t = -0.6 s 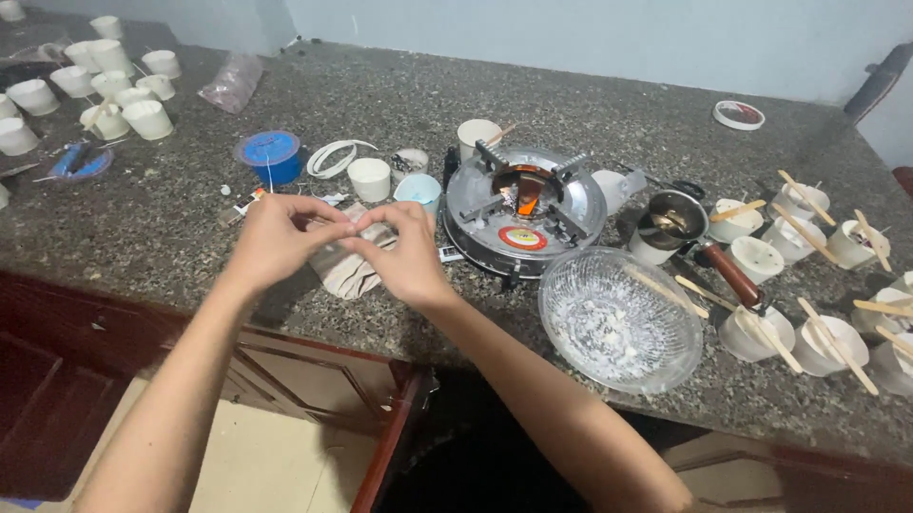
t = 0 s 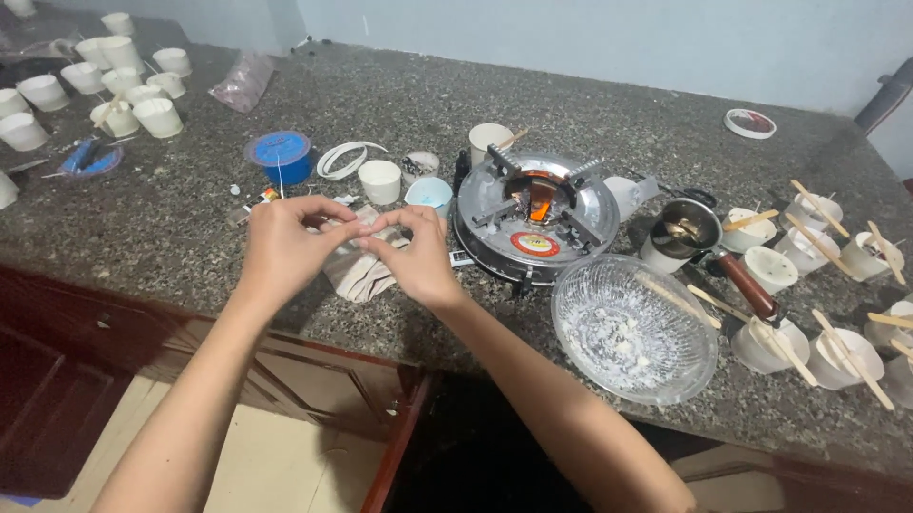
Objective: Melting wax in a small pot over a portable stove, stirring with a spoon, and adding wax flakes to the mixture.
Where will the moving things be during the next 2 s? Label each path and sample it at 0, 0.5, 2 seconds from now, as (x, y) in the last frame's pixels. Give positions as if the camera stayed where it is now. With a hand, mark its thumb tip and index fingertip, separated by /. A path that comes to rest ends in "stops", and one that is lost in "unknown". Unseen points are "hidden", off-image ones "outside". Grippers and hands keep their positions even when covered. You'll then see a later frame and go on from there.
white candle wick with metal tab: (364, 227) (360, 229) (390, 223)
left hand: (362, 231)/(352, 217) (354, 233)/(353, 220) (345, 286)/(345, 264)
right hand: (361, 242)/(375, 232) (359, 242)/(366, 231) (382, 289)/(386, 285)

